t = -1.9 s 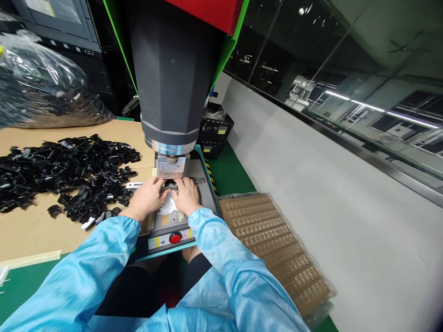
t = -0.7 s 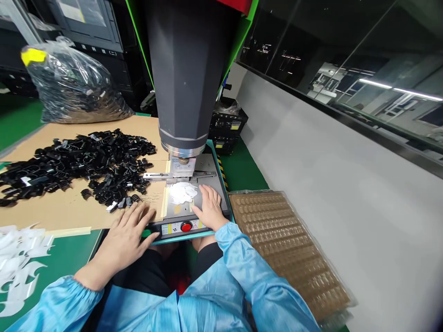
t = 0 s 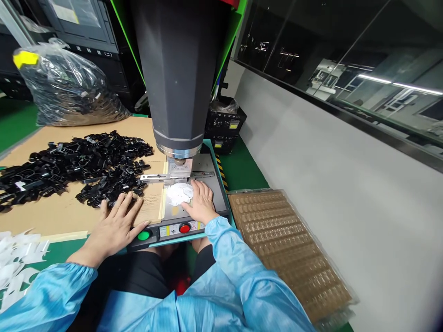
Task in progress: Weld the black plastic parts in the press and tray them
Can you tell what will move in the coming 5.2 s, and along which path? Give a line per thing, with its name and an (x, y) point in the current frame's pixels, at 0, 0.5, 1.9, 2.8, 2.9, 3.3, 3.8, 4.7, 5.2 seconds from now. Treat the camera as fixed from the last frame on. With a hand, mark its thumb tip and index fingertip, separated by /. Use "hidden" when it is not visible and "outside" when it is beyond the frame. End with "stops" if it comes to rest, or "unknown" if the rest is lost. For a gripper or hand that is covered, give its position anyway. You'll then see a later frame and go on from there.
black plastic part: hidden (178, 175) (172, 228) (168, 231) (168, 232) (168, 233) (172, 233) (235, 212) (255, 208)
black plastic part: hidden (183, 175) (179, 225) (179, 229) (179, 229) (179, 230) (183, 237) (229, 206) (250, 200)
left hand: (145, 221)/(141, 199) (166, 191)/(162, 177) (174, 234)/(172, 224) (166, 230)/(172, 220) (166, 230)/(172, 220) (167, 231)/(173, 221) (169, 231)/(170, 224) (171, 235)/(163, 253) unknown
right hand: (183, 202)/(192, 181) (186, 186)/(192, 172) (177, 232)/(179, 220) (180, 228)/(178, 218) (179, 229)/(178, 219) (180, 230)/(178, 220) (174, 244)/(178, 229) (225, 211)/(228, 204) (247, 205)/(251, 202)

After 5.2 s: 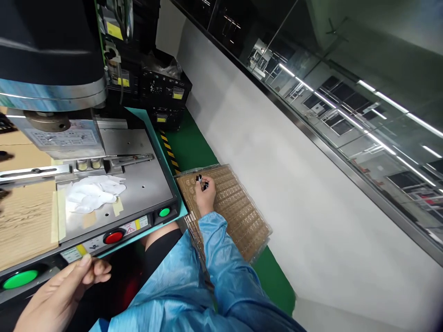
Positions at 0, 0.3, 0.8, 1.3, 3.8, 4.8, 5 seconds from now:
black plastic part: (205, 185) (196, 184) (191, 181) stops
black plastic part: (199, 179) (191, 180) (187, 181) stops
small white film piece: hidden hidden hidden hidden (131, 182) (127, 174) (113, 167)
small white film piece: hidden hidden hidden hidden hidden (115, 183) (77, 171)
right hand: (197, 183)/(200, 179) (192, 184)/(195, 181) (187, 184)/(190, 180) (195, 182)/(196, 178) (135, 186)/(131, 184) (138, 177)/(131, 173) (120, 170)/(113, 167)

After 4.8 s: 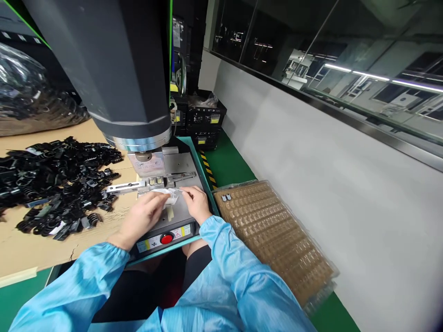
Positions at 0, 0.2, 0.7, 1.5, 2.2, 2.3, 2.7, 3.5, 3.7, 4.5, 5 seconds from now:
black plastic part: hidden hidden hidden hidden hidden hidden (94, 217) (102, 215) (111, 212) (129, 213) (137, 192)
black plastic part: hidden hidden hidden hidden hidden hidden (105, 204) (126, 205) (135, 199) (159, 178) (158, 178)
small white film piece: (176, 190) (168, 184) hidden hidden hidden hidden hidden hidden hidden hidden hidden
small white film piece: (169, 196) (148, 187) hidden hidden hidden hidden hidden hidden hidden hidden hidden
left hand: (163, 203)/(169, 196) (146, 192)/(151, 188) (152, 190)/(157, 182) (154, 193)/(154, 181) (152, 214)/(145, 195) (130, 216)/(123, 198) (96, 222)/(97, 210) (100, 220)/(104, 210) (105, 217)/(110, 211) (127, 222)/(131, 219) (136, 195)/(139, 190)
right hand: (183, 192)/(179, 189) (172, 187)/(168, 184) (158, 190)/(157, 177) (163, 192)/(161, 181) (164, 199)/(172, 181) (155, 203)/(158, 186) (105, 208)/(108, 202) (131, 207)/(129, 205) (141, 202)/(137, 197) (163, 185)/(159, 178) (166, 186)/(160, 180)

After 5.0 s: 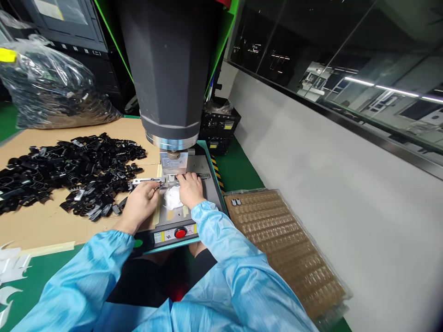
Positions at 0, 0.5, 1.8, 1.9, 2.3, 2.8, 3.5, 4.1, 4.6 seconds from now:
black plastic part: (159, 188) (173, 180) hidden hidden hidden hidden (172, 177) stops
black plastic part: hidden hidden (128, 200) (129, 197) (116, 207) (121, 209) (107, 209) (125, 207) (123, 205)
left hand: (158, 190)/(160, 186) (174, 186)/(175, 177) (128, 203)/(125, 199) (130, 201)/(128, 198) (103, 198)/(107, 193) (121, 210)/(124, 205) (109, 213)/(101, 208) (126, 212)/(127, 209) (98, 217)/(93, 213)
right hand: (183, 185)/(178, 179) (182, 185)/(178, 178) (195, 199)/(195, 192) stops

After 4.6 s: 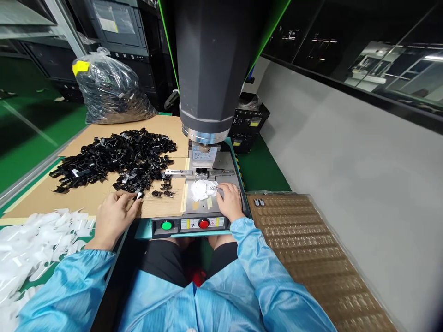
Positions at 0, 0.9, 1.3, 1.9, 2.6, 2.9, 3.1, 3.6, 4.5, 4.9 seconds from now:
black plastic part: (199, 172) (199, 172) (199, 172) (199, 172) (199, 172) (199, 172) (199, 172) (196, 172) (197, 217) (196, 218)
black plastic part: (204, 172) (204, 172) (204, 172) (204, 172) (204, 172) (204, 172) (207, 173) (211, 173) (204, 216) (203, 218)
black plastic part: (138, 196) (142, 196) (151, 197) (151, 197) (151, 197) hidden hidden hidden hidden hidden
left hand: (138, 200)/(135, 196) (141, 198)/(137, 198) (132, 193)/(131, 189) (138, 192)/(140, 187) (144, 182)/(141, 180) (183, 177)/(181, 169) (201, 177)/(199, 172) (202, 177)/(198, 173) (200, 224)/(196, 213) (201, 224)/(196, 216)
right hand: (219, 193)/(217, 187) (219, 193)/(217, 188) (219, 193)/(217, 188) (219, 193)/(217, 188) (219, 194)/(217, 188) (213, 181)/(212, 175) (204, 176)/(208, 171) (208, 177)/(208, 172) (201, 222)/(204, 212) (200, 223)/(204, 214)

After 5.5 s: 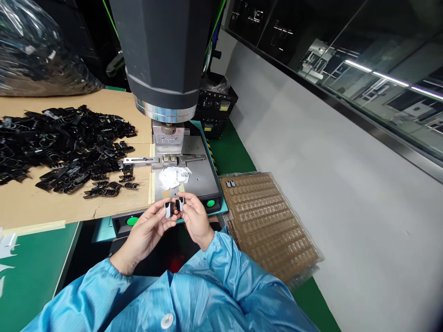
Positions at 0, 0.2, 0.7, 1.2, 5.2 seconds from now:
black plastic part: (168, 209) (169, 209) (168, 210) (167, 209) (240, 182)
black plastic part: (181, 204) (181, 205) (185, 207) (185, 205) (244, 181)
left hand: (167, 209)/(170, 199) (167, 210)/(170, 199) (167, 210)/(170, 201) (165, 208)/(166, 202) (173, 197)/(168, 190)
right hand: (181, 205)/(179, 195) (180, 205)/(179, 195) (179, 212)/(182, 200) (180, 206)/(185, 200) (189, 183)/(188, 179)

